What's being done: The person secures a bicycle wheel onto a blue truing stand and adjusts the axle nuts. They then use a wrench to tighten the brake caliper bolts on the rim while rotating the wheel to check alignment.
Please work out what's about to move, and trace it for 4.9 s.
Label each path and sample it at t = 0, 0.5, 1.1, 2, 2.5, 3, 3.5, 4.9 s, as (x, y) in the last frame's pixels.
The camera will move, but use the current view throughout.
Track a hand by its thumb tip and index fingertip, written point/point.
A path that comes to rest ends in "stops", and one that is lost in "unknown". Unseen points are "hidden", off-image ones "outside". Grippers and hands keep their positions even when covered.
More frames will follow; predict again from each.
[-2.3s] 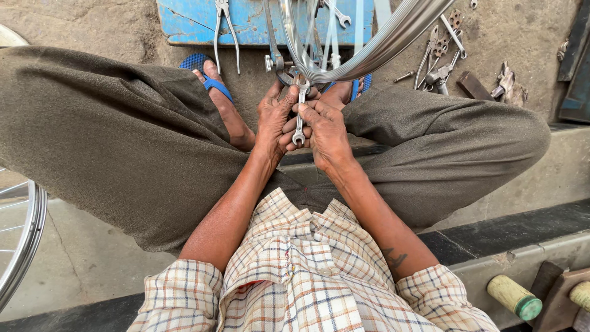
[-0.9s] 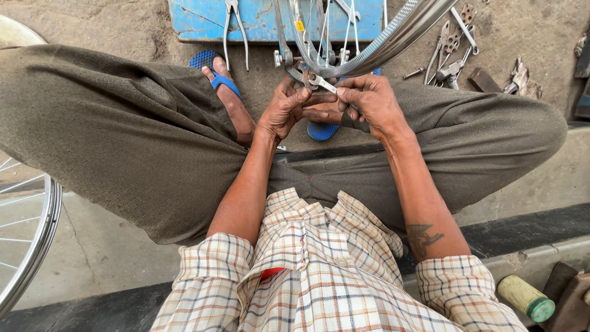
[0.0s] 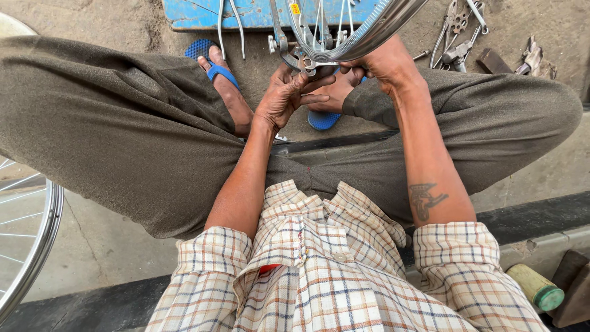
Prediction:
silver open-ended wrench: (334, 64) (333, 61) (338, 83) (337, 80) (337, 79) (333, 66) (327, 86) (332, 69)
right hand: (344, 58)/(344, 56) (354, 38)/(354, 36) (348, 86)/(343, 80) (345, 79)/(339, 73) (347, 76)/(340, 71) (343, 64)/(343, 65) (335, 83)/(328, 84) (339, 65)/(342, 63)

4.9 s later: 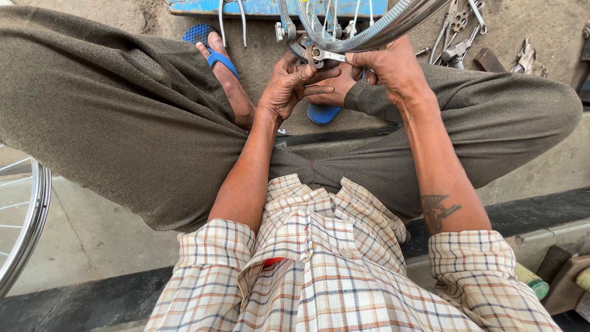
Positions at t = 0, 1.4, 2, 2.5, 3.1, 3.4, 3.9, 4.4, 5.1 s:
silver open-ended wrench: (341, 58) (339, 76) (421, 42) (411, 40) (334, 82) (339, 78) (334, 75) (334, 74) (338, 66)
silver spoked bicycle wheel: (367, 17) (367, 17) (372, 14) (376, 12) (355, 30) stops
right hand: (349, 55)/(352, 52) (347, 76)/(337, 82) (427, 45)/(415, 43) (417, 43)/(406, 41) (342, 84)/(336, 89) (345, 77)/(340, 82) (341, 73)/(334, 78) (337, 74)/(328, 78) (344, 64)/(339, 68)

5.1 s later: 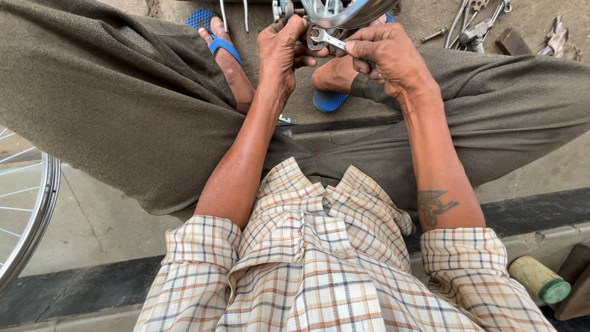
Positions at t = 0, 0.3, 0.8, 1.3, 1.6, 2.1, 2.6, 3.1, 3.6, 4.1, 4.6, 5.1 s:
silver open-ended wrench: (343, 45) (341, 48) (337, 51) (334, 53) (335, 52) (332, 53) (343, 53) (432, 9) (431, 8) (427, 26) (408, 26) (344, 106)
silver spoked bicycle wheel: (348, 9) (348, 9) (348, 9) (348, 9) (348, 9) (348, 9) (348, 9) outside outside outside outside outside
left hand: (300, 18)/(308, 23) (301, 18)/(307, 24) (300, 17)/(308, 21) (303, 27)/(306, 21) (309, 43)/(309, 20) (311, 45)/(308, 19) (315, 43)/(313, 20) outside outside outside outside outside/(269, 5)
right hand: (349, 44)/(344, 48) (346, 48)/(340, 56) (345, 49)/(339, 59) (344, 52)/(338, 57) (344, 52)/(334, 61) (340, 56)/(333, 67) (351, 54)/(343, 65) (439, 16)/(422, 22) (438, 14)/(423, 18) (434, 22)/(425, 22) (407, 31)/(408, 24) (348, 110)/(350, 101)

